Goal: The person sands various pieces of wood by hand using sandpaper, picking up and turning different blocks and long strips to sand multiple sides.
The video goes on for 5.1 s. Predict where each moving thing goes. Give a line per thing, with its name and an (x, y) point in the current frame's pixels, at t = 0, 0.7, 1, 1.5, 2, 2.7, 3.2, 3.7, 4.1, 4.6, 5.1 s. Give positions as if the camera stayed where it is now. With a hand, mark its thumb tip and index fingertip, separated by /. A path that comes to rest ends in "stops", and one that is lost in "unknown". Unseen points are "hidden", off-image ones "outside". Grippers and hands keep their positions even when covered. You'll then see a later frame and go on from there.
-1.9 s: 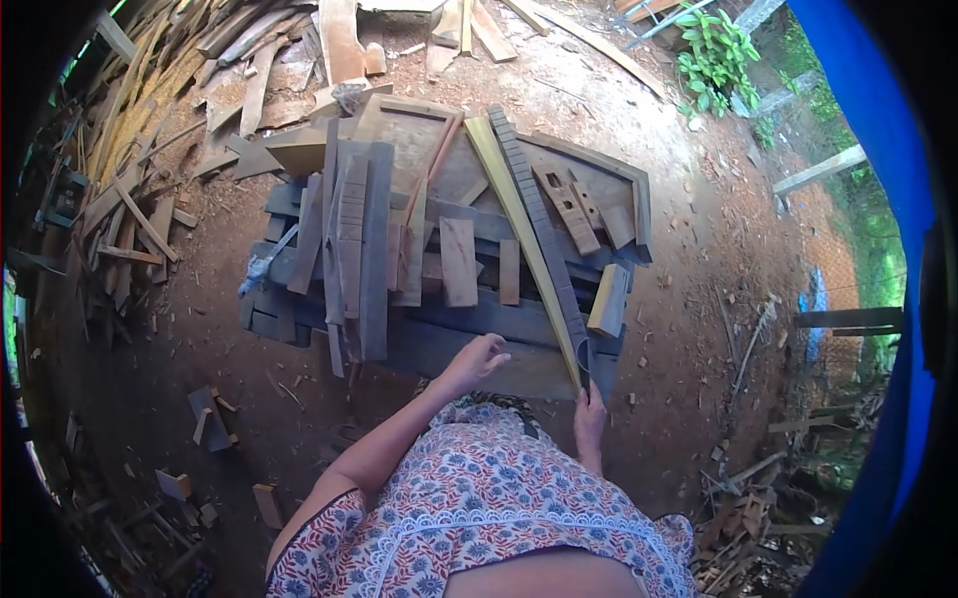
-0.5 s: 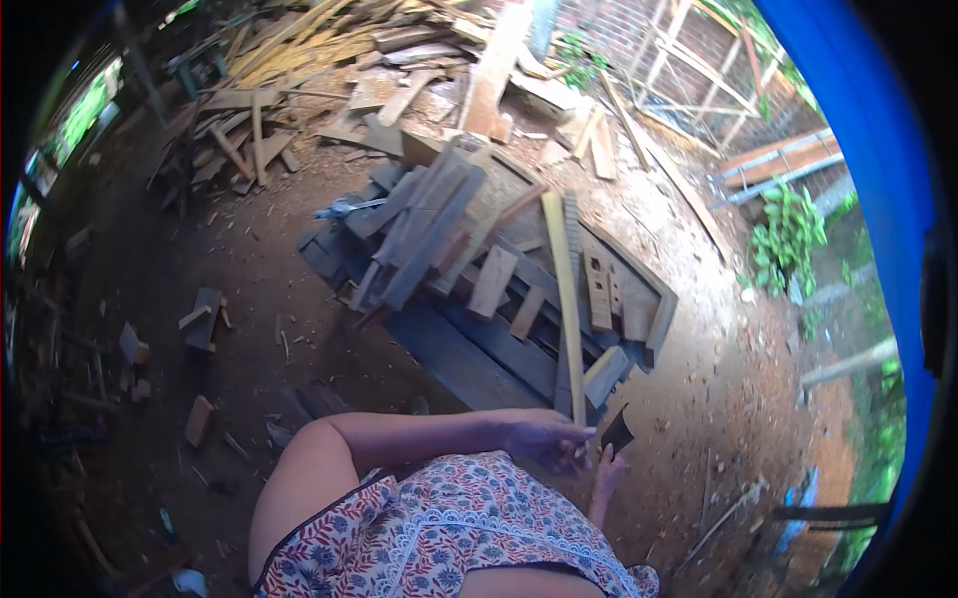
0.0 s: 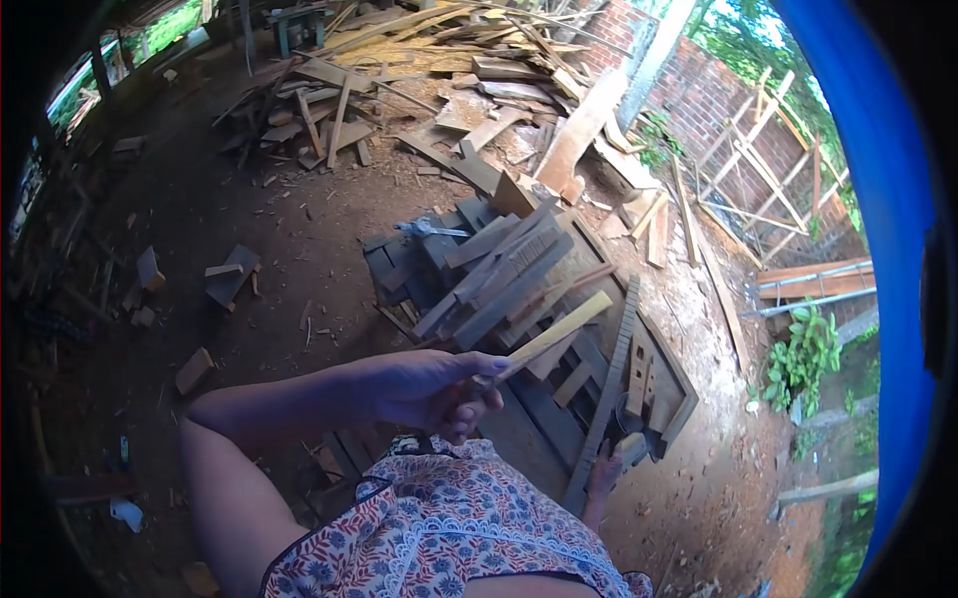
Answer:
dark sandpaper sheet: (615, 429) (594, 366) (606, 337) (587, 271) (611, 410) (615, 408) (554, 263) (602, 333) (580, 269) (589, 314) (577, 248)
long yellow wood strip: (551, 335) (524, 282) (544, 270) (553, 263) (525, 248) (548, 238) (611, 260) (602, 262) (590, 267) (564, 281) (556, 261)
left hand: (502, 359)/(494, 403) (455, 279)/(468, 265) (476, 240)/(479, 239) (456, 225)/(456, 236) (388, 193)/(403, 198) (343, 101)/(416, 110) (397, 121)/(481, 136) (355, 160)/(412, 175) (355, 152)/(398, 193) (286, 164)/(317, 201) (289, 161)/(347, 177)
right hand: (607, 442)/(610, 440) (593, 378)/(593, 369) (603, 354)/(604, 337) (575, 306)/(577, 285) (609, 418)/(615, 410) (610, 411)/(615, 399) (552, 321)/(567, 277) (597, 345)/(595, 332) (582, 301)/(583, 275) (588, 333)/(586, 317) (567, 289)/(566, 255)

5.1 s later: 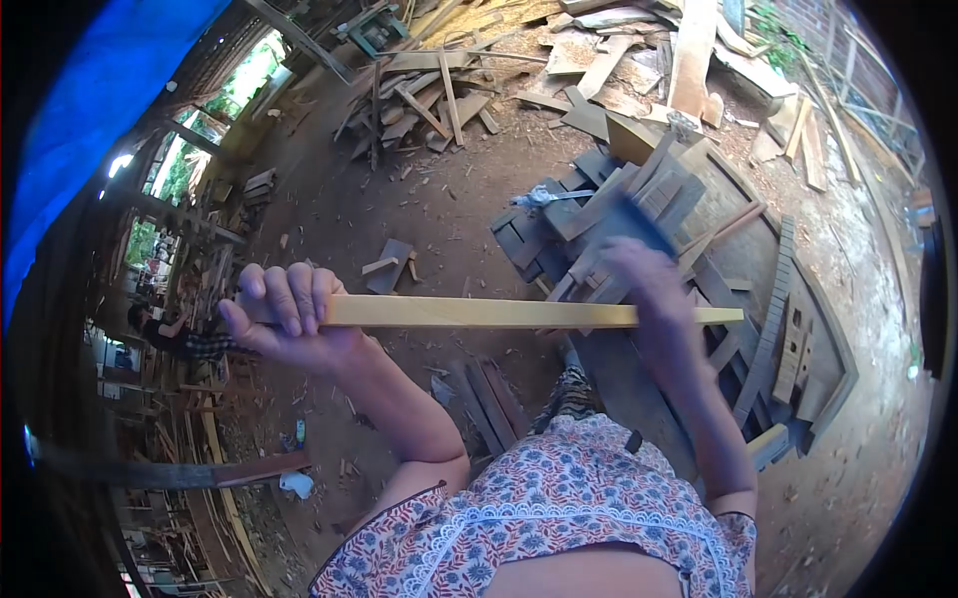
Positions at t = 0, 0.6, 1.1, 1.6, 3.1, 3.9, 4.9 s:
dark sandpaper sheet: (629, 236) (743, 320) (663, 242) (669, 298) (654, 368) (724, 301) (735, 365)
long yellow wood strip: (501, 314) (561, 314) (500, 305) (577, 310) (516, 342) (640, 324) (685, 295)
left hand: (221, 300)/(255, 297) (236, 297)/(271, 288) (233, 285)/(279, 276) (237, 285)/(281, 281) (241, 350)/(273, 323) (466, 394)/(468, 400) (552, 375)/(577, 367)
right hand: (623, 297)/(606, 254) (734, 337)/(730, 314) (661, 297)/(649, 259) (666, 341)/(661, 312) (680, 372)/(672, 363) (728, 299)/(727, 291) (743, 373)/(740, 364)

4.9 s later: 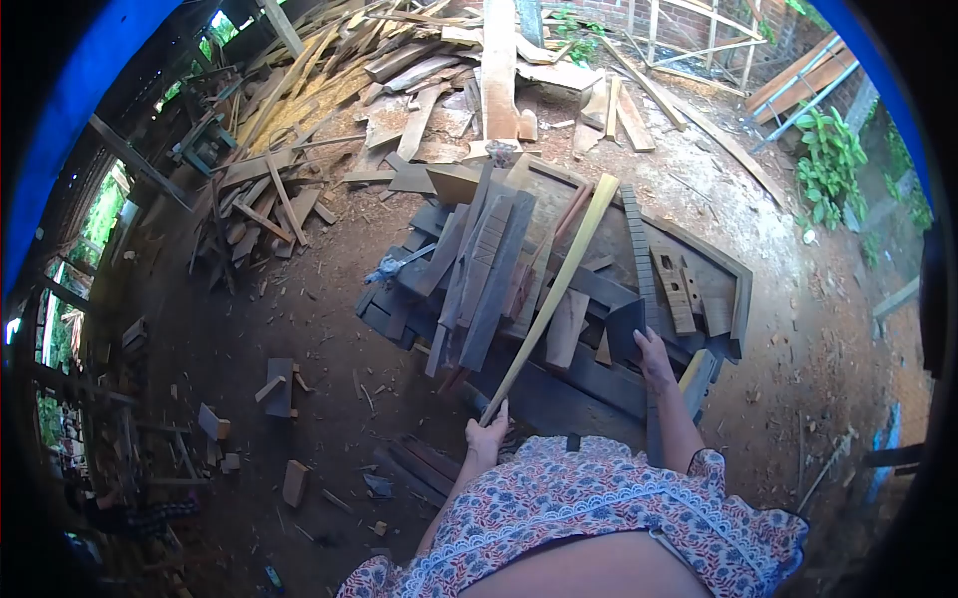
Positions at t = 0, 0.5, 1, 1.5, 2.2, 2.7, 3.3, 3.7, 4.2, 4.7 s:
dark sandpaper sheet: (626, 327) (653, 352) (642, 349) (639, 288) (588, 278) (525, 288) (550, 302) (597, 303) (599, 300) (535, 335)
long yellow wood strip: (554, 296) (566, 260) stops
long brown wood strip with cross grooves: (645, 284) (645, 284) (645, 284) (656, 341) (567, 346) (415, 392) (415, 386) (425, 386) (452, 396) (445, 388)
left hand: (467, 420)/(486, 402) (491, 396)/(511, 389) (512, 401)/(521, 402) (579, 418)/(599, 428) (518, 434)/(526, 413) (386, 429)/(396, 390) (378, 417)/(393, 384) (383, 435)/(393, 383) (420, 455)/(411, 393) (420, 449)/(397, 385)
right hand: (636, 329)/(630, 324) (656, 354)/(662, 343) (655, 348)/(648, 346) (662, 302)/(648, 302) (605, 286)/(593, 286) (550, 304)/(533, 300) (573, 317)/(551, 314) (621, 317)/(604, 311) (624, 321)/(618, 306) (535, 393)/(529, 362)

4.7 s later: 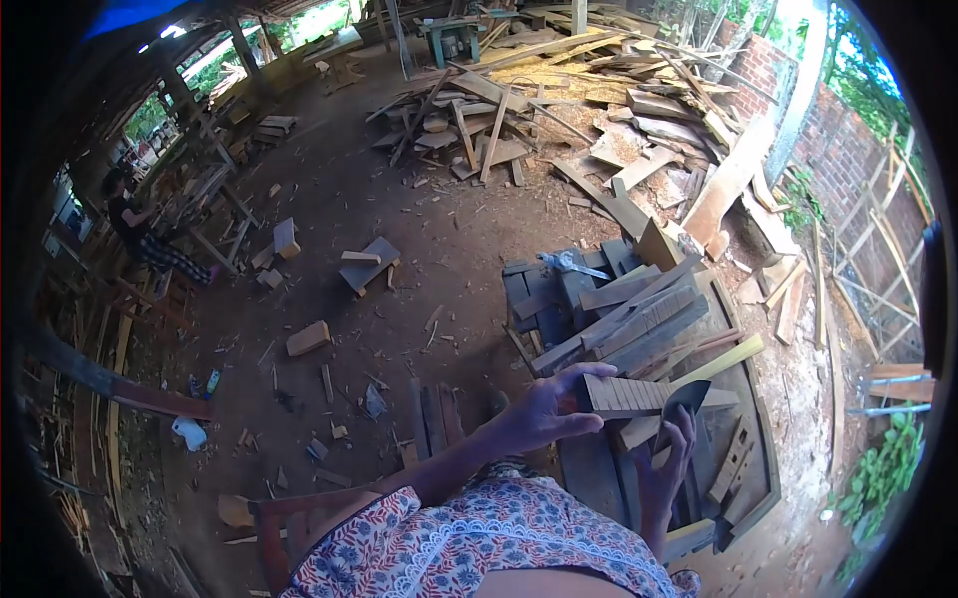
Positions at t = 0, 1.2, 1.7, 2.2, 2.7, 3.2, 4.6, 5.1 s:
dark sandpaper sheet: (684, 408) (718, 404) (697, 388) (719, 400) (652, 370) (681, 364) (665, 369) (668, 379)
long brown wood strip with cross grooves: (647, 396) (671, 382) (661, 384) (664, 367) (678, 376) (660, 381) (676, 381) (668, 382)
left hand: (602, 425)/(611, 366) (625, 392)/(623, 349) (621, 384)/(604, 362) (616, 360)/(602, 332) (595, 365)/(588, 331) (584, 366)/(569, 333) (605, 364)/(609, 337) (612, 376)/(616, 351)
right hand: (644, 447)/(667, 423) (705, 420)/(717, 397) (674, 406)/(685, 388) (706, 417)/(723, 398) (642, 405)/(646, 371) (663, 404)/(674, 370) (654, 408)/(662, 370) (643, 410)/(660, 377)

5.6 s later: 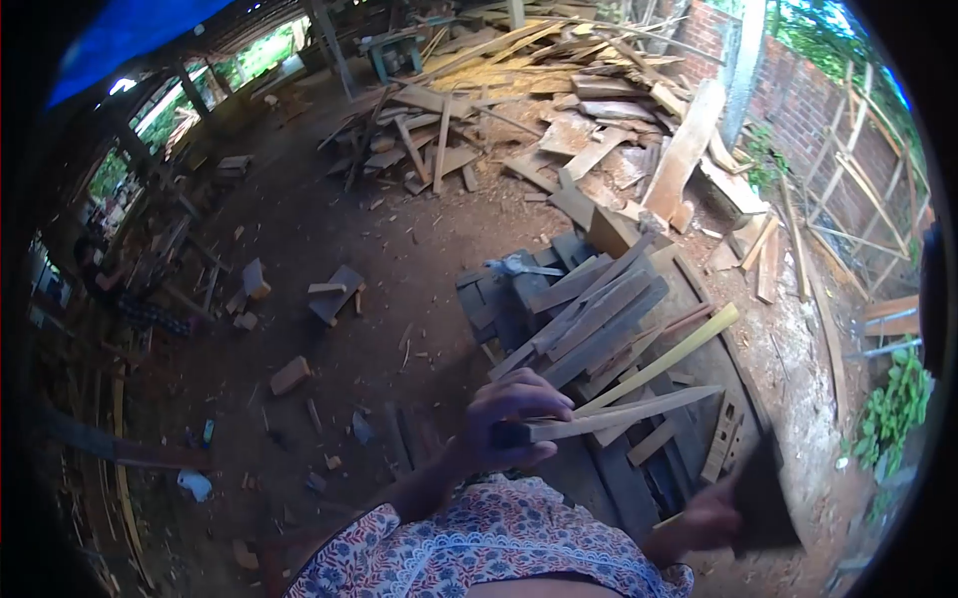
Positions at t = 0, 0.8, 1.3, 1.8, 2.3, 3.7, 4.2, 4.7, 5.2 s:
dark sandpaper sheet: (763, 496) (641, 395) (641, 405) (628, 442) (749, 426) (679, 391) (642, 415) (621, 432) (630, 441)
long brown wood strip with cross grooves: (617, 416) (587, 435) (590, 442) (601, 448) (615, 433) (596, 418) (596, 434) (557, 485) (559, 482)
left hand: (554, 443)/(560, 386) (556, 477)/(564, 441) (553, 487)/(563, 454) (559, 496)/(573, 463) (557, 470)/(568, 441) (546, 444)/(553, 414) (552, 481)/(562, 438) (469, 582)/(523, 500) (454, 585)/(515, 540)
right hand: (724, 509)/(767, 460) (626, 429)/(630, 404) (623, 438)/(631, 410) (611, 488)/(617, 465) (735, 440)/(730, 453) (667, 428)/(682, 399) (634, 443)/(642, 410) (602, 453)/(608, 422) (589, 466)/(618, 425)

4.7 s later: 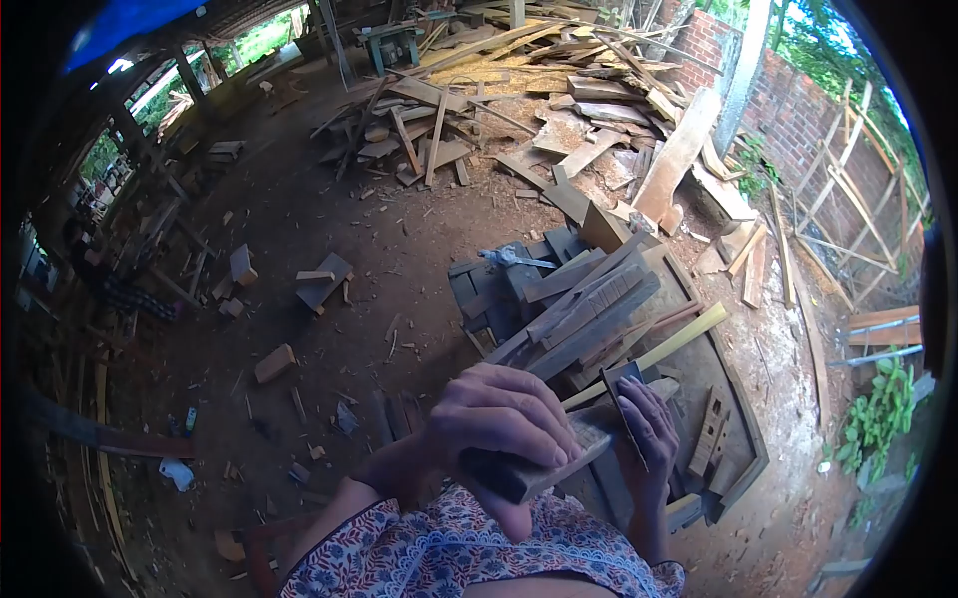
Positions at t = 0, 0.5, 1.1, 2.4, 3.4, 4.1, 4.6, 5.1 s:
dark sandpaper sheet: (627, 407) (636, 415) (628, 374) (679, 427) (642, 398) (676, 409) (740, 370) (652, 428)
long brown wood strip with cross grooves: (591, 440) (596, 433) (577, 358) (714, 465) (425, 431) (483, 461) (528, 477) (566, 414)
left hand: (504, 549)/(558, 457) (494, 550)/(552, 498) (480, 467)/(544, 424) (583, 557)/(619, 483) (255, 383)/(354, 371) (271, 378)/(365, 347) (276, 402)/(382, 349) (298, 365)/(396, 295)
right hand: (609, 428)/(615, 397) (596, 442)/(625, 400) (595, 419)/(626, 364) (676, 434)/(674, 433) (619, 424)/(639, 401) (628, 441)/(640, 421) (728, 403)/(730, 398) (652, 451)/(655, 435)

